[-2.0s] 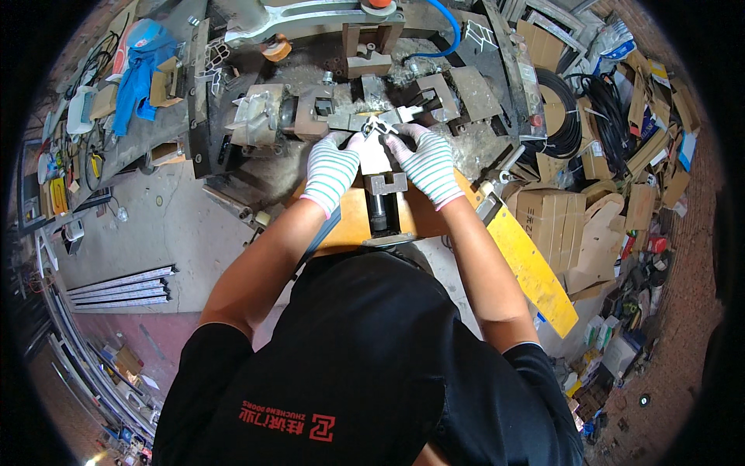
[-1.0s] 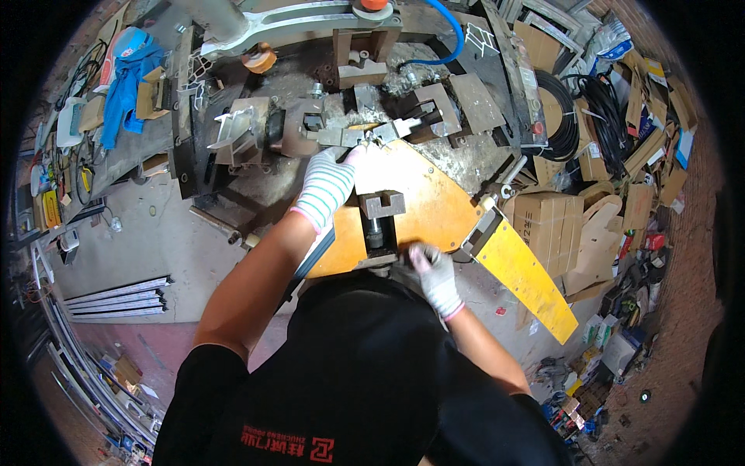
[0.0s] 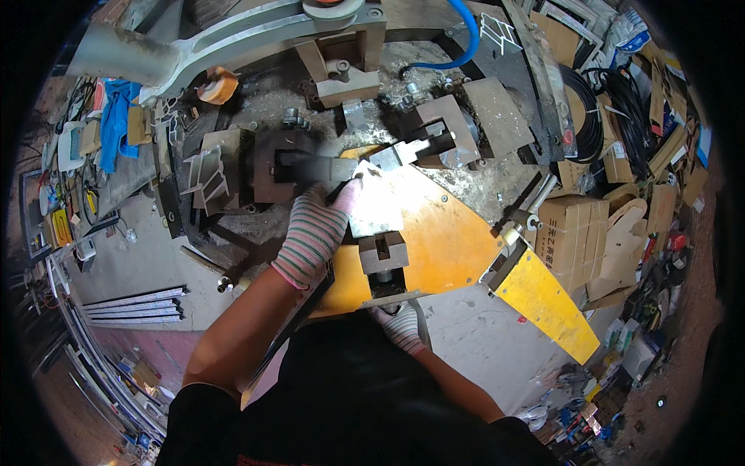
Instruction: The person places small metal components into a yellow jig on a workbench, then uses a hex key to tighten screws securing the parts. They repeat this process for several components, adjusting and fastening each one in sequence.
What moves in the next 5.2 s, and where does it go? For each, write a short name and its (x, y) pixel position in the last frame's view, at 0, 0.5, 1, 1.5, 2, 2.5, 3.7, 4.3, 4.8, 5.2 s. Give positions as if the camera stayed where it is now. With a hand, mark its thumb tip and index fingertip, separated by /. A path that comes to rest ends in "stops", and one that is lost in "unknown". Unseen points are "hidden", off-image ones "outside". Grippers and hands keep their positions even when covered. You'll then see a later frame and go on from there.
small metal corner connector: (368, 169) (371, 177) (375, 180) (377, 180) (367, 180) (366, 177) (370, 166) (361, 164) (366, 156) (371, 150)
left hand: (358, 183)/(349, 194) (354, 194)/(353, 203) (363, 196)/(337, 205) (358, 198)/(352, 204) (360, 191)/(341, 199) (358, 191)/(338, 195) (355, 188)/(352, 188) (351, 184)/(351, 183) (357, 175)/(352, 173) (360, 173)/(348, 170)
right hand: (372, 310)/(374, 301) (374, 312)/(377, 299) (372, 320)/(377, 297) (375, 319)/(382, 294) (373, 320)/(377, 289) (398, 323)/(399, 314) (562, 125)/(567, 119) (567, 116)/(570, 101) (397, 182)/(397, 178) (396, 156)/(391, 154)

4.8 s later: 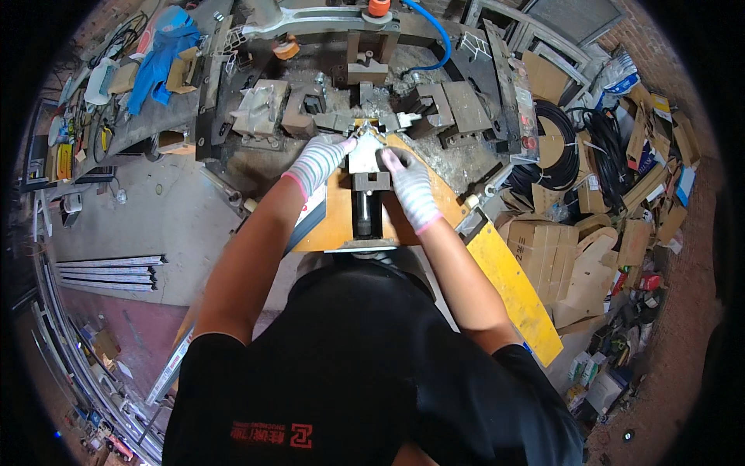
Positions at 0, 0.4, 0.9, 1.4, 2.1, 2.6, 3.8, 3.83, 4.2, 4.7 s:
small metal corner connector: (367, 130) (371, 128) (396, 132) (371, 161) (371, 162) (373, 163) (365, 131) (365, 132) (366, 135) (365, 138)
long aluminium profile with printed film: (180, 353) (180, 353) (194, 328) (214, 305) (276, 223) stops
left hand: (358, 142)/(352, 145) (360, 142)/(349, 143) (295, 243)/(274, 224) (278, 255)/(256, 234) (357, 177)/(362, 182) (358, 176)/(364, 178) (349, 140)/(352, 142) (349, 140)/(352, 142) (348, 146)/(353, 145) (349, 150)/(351, 152)
right hand: (387, 149)/(387, 152) (390, 134)/(385, 136) (415, 138)/(405, 138) (397, 173)/(388, 172) (388, 175)/(382, 176) (391, 174)/(385, 174) (381, 141)/(375, 145) (380, 142)/(375, 146) (382, 145)/(377, 149) (380, 151)/(377, 154)

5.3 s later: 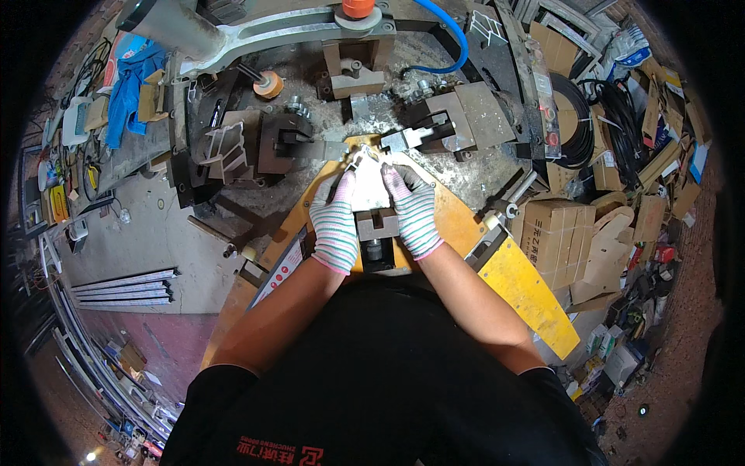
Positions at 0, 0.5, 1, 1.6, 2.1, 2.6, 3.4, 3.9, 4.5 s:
small metal corner connector: (365, 155) (367, 158) (367, 161) (369, 165) (372, 165) (383, 151) (302, 225) (310, 323) (325, 359)
left hand: (348, 174)/(352, 171) (348, 175)/(352, 173) (347, 177)/(351, 175) (351, 180)/(353, 179) (351, 177)/(353, 176) (359, 172)/(358, 167) (267, 275)/(274, 253) (308, 350)/(298, 333) (335, 385)/(326, 379)
right hand: (385, 171)/(381, 171) (385, 173)/(380, 173) (385, 173)/(380, 174) (387, 174)/(382, 175) (386, 173)/(382, 177) (395, 164)/(392, 164) (546, 167)/(547, 158) (532, 69)/(535, 64) (511, 38)/(514, 36)

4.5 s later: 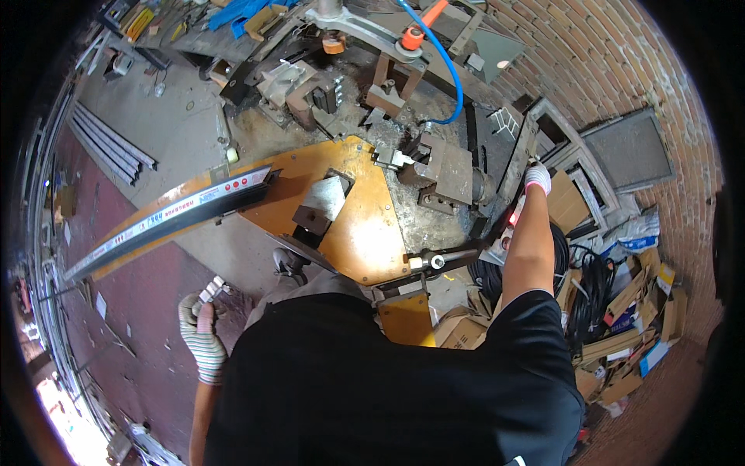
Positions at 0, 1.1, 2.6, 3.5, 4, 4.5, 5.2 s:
small metal corner connector: (213, 289) (271, 271) (421, 353) stops
long aluminium profile with printed film: (163, 221) (163, 221) (187, 198) (185, 211) (206, 202) (204, 196) (214, 197)
dark hex key: hidden (497, 229) (471, 304) (499, 247) (501, 239) (500, 238) (494, 253)
left hand: (204, 304)/(202, 295) (263, 291)/(258, 274) (235, 187)/(230, 162) (256, 191)/(244, 168) (277, 192)/(264, 166) (271, 190)/(261, 166) (260, 198)/(254, 172)
right hand: (530, 163)/(534, 165) (493, 240)/(501, 221) (466, 305)/(479, 298) (488, 263)/(509, 245) (475, 260)/(494, 245) (477, 255)/(495, 244) (494, 267)/(499, 260)

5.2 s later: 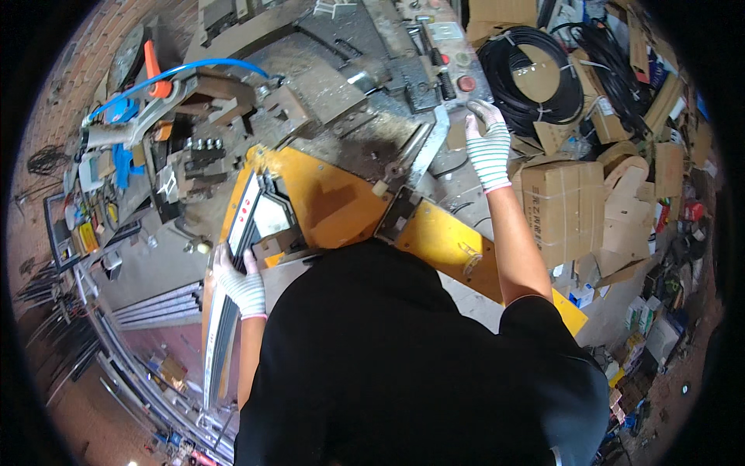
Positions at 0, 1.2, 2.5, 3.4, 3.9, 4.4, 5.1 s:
dark hex key: (458, 106) hidden (342, 231) (336, 235) (314, 254) (334, 237) (317, 251)
left hand: (245, 253)/(224, 244) (281, 271)/(269, 261) (315, 235)/(324, 235) (323, 223)/(330, 226) (331, 215)/(336, 214) (325, 221)/(332, 221) (308, 241)/(306, 235)
right hand: (470, 117)/(469, 107) (440, 19)/(444, 11) (349, 235)/(357, 229) (329, 239)/(356, 230) (314, 255)/(328, 249) (331, 242)/(350, 231) (321, 259)/(339, 252)

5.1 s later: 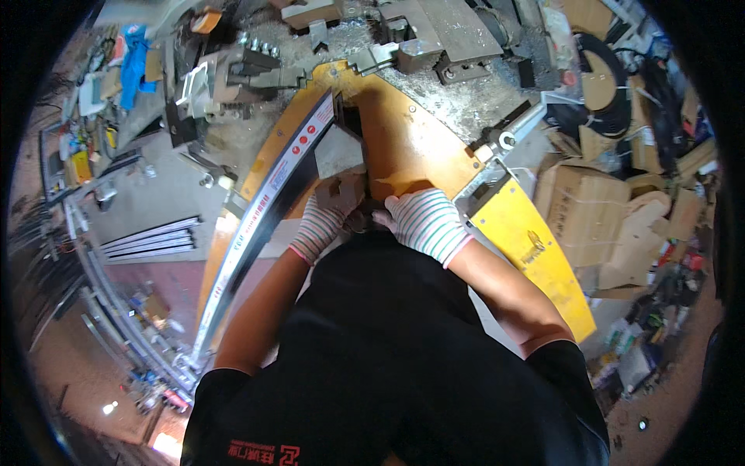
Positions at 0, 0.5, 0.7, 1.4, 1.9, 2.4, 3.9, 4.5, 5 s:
dark hex key: (375, 206) (350, 215) (356, 212) (364, 208) (371, 206) (374, 205) (379, 206) (387, 203) (376, 213)
left hand: (359, 191)/(354, 184) (332, 205)/(326, 207) (343, 203)/(338, 212) (342, 203)/(331, 194) (347, 199)/(344, 185) (359, 194)/(351, 180) (371, 187)/(380, 196) (386, 183)/(395, 190) (414, 176)/(419, 197)
right hand: (380, 217)/(400, 211) (370, 218)/(375, 225) (372, 217)/(376, 224) (373, 214)/(391, 216) (379, 218)/(399, 213) (380, 218)/(390, 199) (389, 213)/(405, 204) (389, 209)/(434, 209) (387, 234)/(400, 234)

